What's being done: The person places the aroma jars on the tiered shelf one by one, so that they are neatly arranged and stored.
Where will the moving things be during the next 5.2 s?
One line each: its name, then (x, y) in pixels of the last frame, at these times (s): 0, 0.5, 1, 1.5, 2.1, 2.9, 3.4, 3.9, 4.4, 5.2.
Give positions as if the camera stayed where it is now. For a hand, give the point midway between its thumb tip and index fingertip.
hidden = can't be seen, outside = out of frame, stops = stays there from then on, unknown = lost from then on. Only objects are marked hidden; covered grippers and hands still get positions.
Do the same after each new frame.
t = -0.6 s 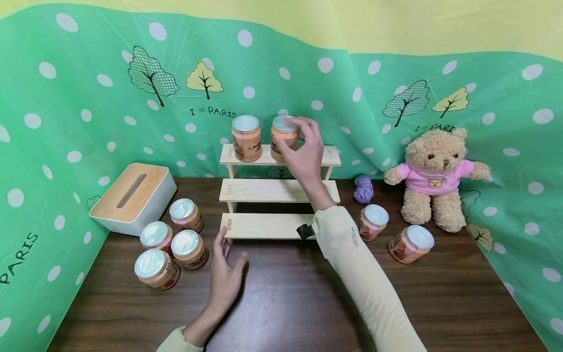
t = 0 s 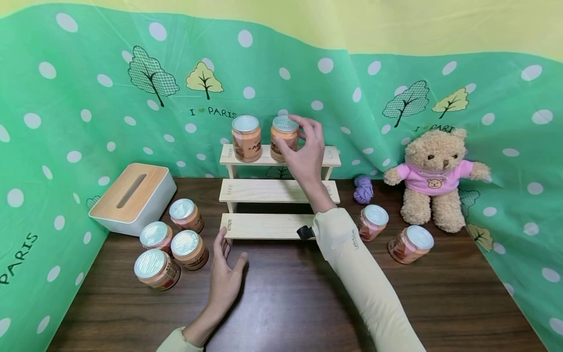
right hand: (290, 125) (300, 128) (311, 134) (324, 149) (342, 163) (359, 191) (372, 213) (389, 226) (407, 232) (427, 234)

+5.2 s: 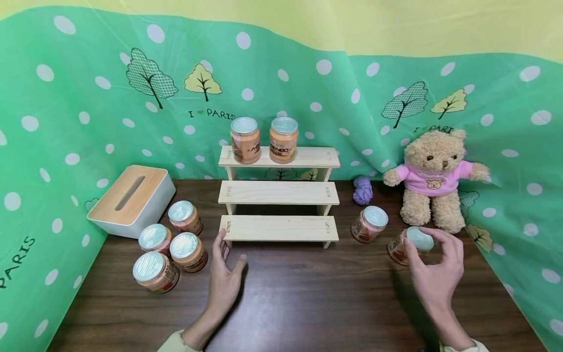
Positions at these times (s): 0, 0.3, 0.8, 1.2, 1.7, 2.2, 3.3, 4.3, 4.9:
orange aroma jar with silver lid: (410, 246) (410, 246) (410, 246) (409, 246) (409, 246) (412, 247) (418, 244) (396, 228) (381, 215)
right hand: (426, 235) (427, 235) (426, 238) (425, 241) (425, 241) (429, 240) (437, 241) (414, 223) (399, 208)

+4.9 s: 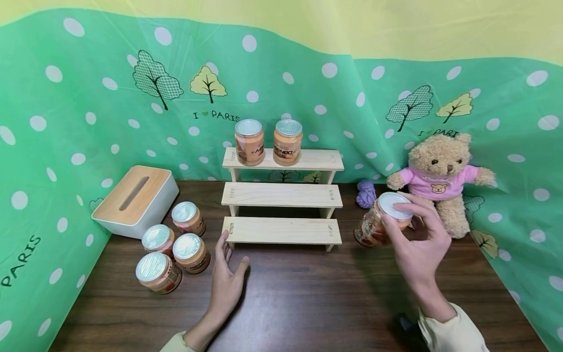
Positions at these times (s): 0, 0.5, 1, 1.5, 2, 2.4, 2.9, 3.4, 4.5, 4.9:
orange aroma jar with silver lid: (386, 219) (378, 207) (371, 194) (363, 183) (357, 171) (350, 164) (343, 159) (335, 156) (332, 148) (330, 145)
right hand: (403, 211) (394, 200) (385, 187) (376, 173) (366, 161) (359, 152) (353, 146) (345, 144) (344, 134) (343, 132)

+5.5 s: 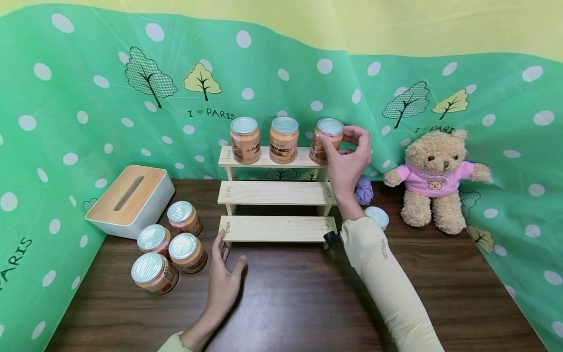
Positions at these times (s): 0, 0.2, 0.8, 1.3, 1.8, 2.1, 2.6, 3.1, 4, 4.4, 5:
right hand: (343, 130) (343, 131) (347, 140) (355, 156) (358, 171) (361, 185) (372, 205) (384, 221) (391, 222) (387, 219) (384, 220)

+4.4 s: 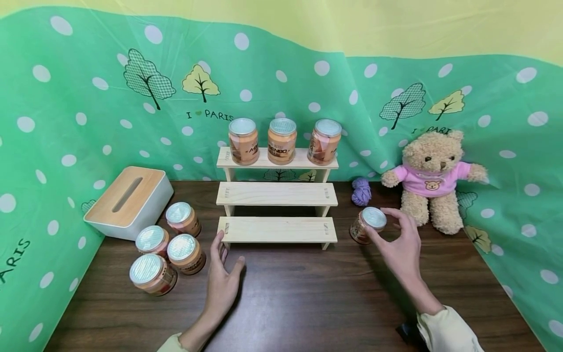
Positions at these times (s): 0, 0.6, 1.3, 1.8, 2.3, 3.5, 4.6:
orange aroma jar with silver lid: (368, 226) (368, 225) (367, 225) (367, 225) (365, 223) (355, 212) (343, 198)
right hand: (385, 220) (382, 220) (382, 220) (381, 220) (379, 218) (367, 206) (354, 191)

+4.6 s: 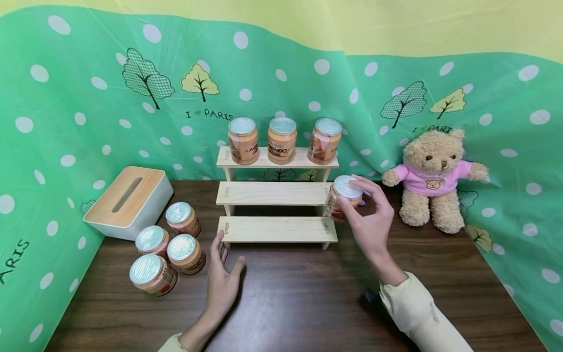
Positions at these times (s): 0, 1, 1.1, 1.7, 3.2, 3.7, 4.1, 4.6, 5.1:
orange aroma jar with silver lid: (343, 198) (331, 189) (330, 189) (327, 184) stops
right hand: (354, 190) (341, 179) (341, 179) (338, 175) (334, 173) (343, 177) (355, 188) (356, 208) (353, 219)

